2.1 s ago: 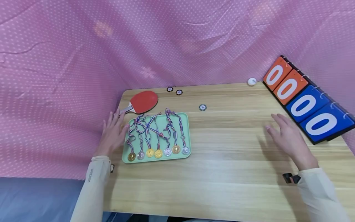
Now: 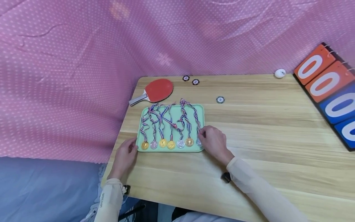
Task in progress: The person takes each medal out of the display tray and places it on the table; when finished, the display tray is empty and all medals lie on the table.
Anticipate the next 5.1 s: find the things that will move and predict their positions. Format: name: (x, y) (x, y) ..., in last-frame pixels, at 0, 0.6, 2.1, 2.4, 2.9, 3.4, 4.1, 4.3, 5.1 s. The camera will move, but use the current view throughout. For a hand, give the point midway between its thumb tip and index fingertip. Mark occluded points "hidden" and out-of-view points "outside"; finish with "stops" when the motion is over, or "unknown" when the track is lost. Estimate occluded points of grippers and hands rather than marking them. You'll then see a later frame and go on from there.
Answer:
silver medal with striped ribbon: (200, 142) (212, 136) (303, 146) (304, 151) (304, 154) stops
right hand: (197, 134) (209, 130) (298, 137) (299, 142) (299, 143) (294, 136) (205, 136) (194, 139) (186, 137)

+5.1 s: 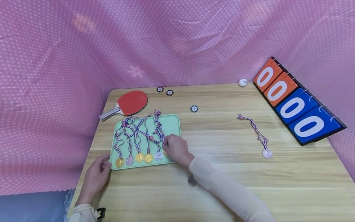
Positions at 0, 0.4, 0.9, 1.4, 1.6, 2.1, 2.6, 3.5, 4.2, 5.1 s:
bronze medal with striped ribbon: (166, 153) (169, 150) (178, 133) (208, 103) (221, 93) (243, 131) (247, 145) (249, 149) stops
right hand: (162, 146) (163, 145) (173, 126) (205, 96) (219, 88) (241, 124) (245, 139) (245, 143) (244, 142) (174, 144)

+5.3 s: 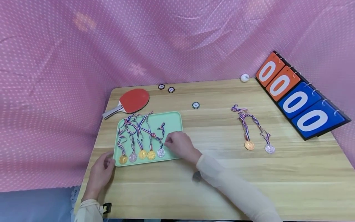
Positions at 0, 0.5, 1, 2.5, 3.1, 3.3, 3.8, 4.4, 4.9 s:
silver medal with striped ribbon: (161, 152) (163, 152) (167, 149) (233, 124) (236, 139) (237, 142) stops
right hand: (163, 144) (159, 145) (162, 141) (229, 117) (231, 132) (232, 134) (231, 136) (229, 132) (196, 126)

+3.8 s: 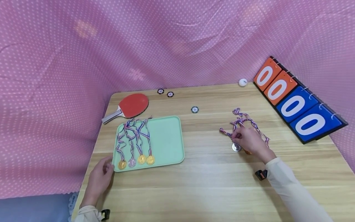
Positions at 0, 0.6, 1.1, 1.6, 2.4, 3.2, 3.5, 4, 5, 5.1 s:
gold medal with striped ribbon: (150, 160) (150, 160) (150, 160) (150, 160) (152, 159) (168, 151) (182, 135) (203, 103) (221, 145) (223, 146)
right hand: (230, 139) (228, 135) (195, 130) (152, 152) (150, 153) (164, 144) (177, 129) (199, 98) (218, 140) (218, 140)

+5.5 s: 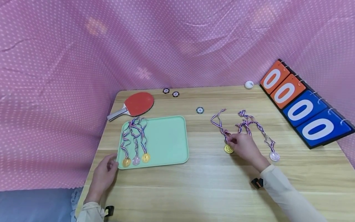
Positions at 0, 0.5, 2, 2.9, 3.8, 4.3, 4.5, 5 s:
gold medal with striped ribbon: (146, 158) (146, 158) (146, 158) (151, 155) (194, 120) (203, 116) (205, 128) (210, 141)
right hand: (224, 143) (225, 144) (147, 153) (148, 149) (191, 113) (201, 110) (203, 122) (207, 135)

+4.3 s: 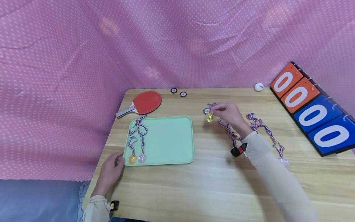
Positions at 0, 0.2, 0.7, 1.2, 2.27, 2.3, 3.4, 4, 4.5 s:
gold medal with striped ribbon: (210, 117) (211, 129) (216, 143) (219, 147) stops
right hand: (208, 111) (209, 123) (213, 136) (216, 141) (213, 136) (211, 135) (143, 153) stops

